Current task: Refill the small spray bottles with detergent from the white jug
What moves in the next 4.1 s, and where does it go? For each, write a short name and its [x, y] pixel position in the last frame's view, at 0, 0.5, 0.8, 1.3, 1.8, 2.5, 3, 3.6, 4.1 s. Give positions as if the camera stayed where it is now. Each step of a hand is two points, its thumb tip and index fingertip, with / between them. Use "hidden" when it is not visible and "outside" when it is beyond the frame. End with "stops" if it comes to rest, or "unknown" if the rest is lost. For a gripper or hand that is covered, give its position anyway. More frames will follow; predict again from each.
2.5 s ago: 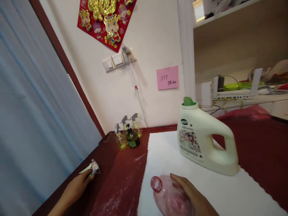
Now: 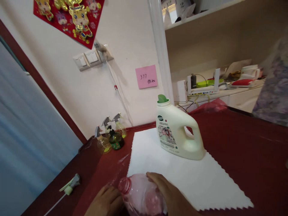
white detergent jug: [176, 131] [176, 131] [176, 131] [176, 131] [176, 131] [176, 131] [176, 134] [181, 143] [177, 143]
pink translucent spray bottle: [143, 196] [142, 193] [143, 191] [125, 147] [139, 153] stops
right hand: [148, 210]/[145, 174] [145, 210]/[143, 175] outside/[145, 173] [149, 213]/[146, 178] [153, 215]/[146, 192] [186, 128]/[194, 118] [177, 122]/[185, 117] [166, 135]/[172, 122] [160, 143]/[163, 129]

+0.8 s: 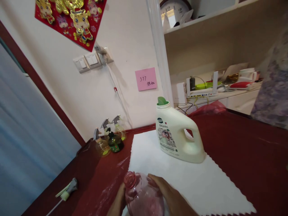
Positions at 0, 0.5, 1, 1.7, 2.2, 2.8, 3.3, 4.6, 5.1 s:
white detergent jug: [176, 134] [176, 134] [176, 134] [176, 134] [176, 137] [181, 146] [178, 146] [176, 138] [176, 138]
pink translucent spray bottle: [143, 197] [124, 150] [138, 156] stops
right hand: outside/[145, 177] outside/[145, 183] outside/[146, 198] [186, 131]/[193, 121] [176, 124]/[185, 119] [166, 138]/[172, 125] [160, 146]/[163, 132] [160, 146]/[157, 133] [160, 145]/[157, 132]

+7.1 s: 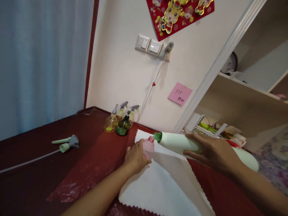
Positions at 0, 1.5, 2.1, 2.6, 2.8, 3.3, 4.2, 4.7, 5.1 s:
right hand: [187, 150]/[187, 139] [190, 151]/[189, 139] [191, 151]/[191, 139] [192, 150]/[192, 138] [192, 150]/[192, 138] [192, 149]/[192, 138] [192, 150]/[191, 138] [192, 150]/[192, 138] [194, 149]/[194, 138]

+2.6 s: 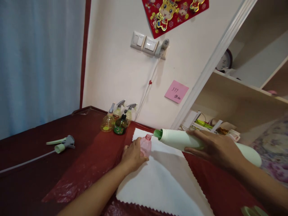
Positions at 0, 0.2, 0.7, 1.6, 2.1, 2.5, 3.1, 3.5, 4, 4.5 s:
white detergent jug: [200, 144] [200, 144] [200, 144] [200, 144] [200, 144] [201, 144] [201, 144] [200, 144] [199, 145] [192, 152]

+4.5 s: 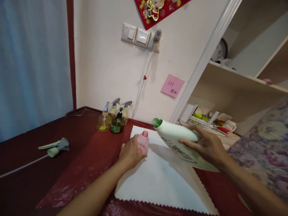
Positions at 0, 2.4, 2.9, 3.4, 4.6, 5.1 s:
white detergent jug: [189, 146] [182, 137] stops
pink translucent spray bottle: [143, 143] hidden [134, 145] [165, 182] [164, 174] [199, 172]
right hand: [181, 140]/[185, 130] [154, 182]/[157, 178] [159, 179]/[157, 165] [162, 204]/[156, 160] [166, 189]/[166, 157] [198, 192]/[201, 155]

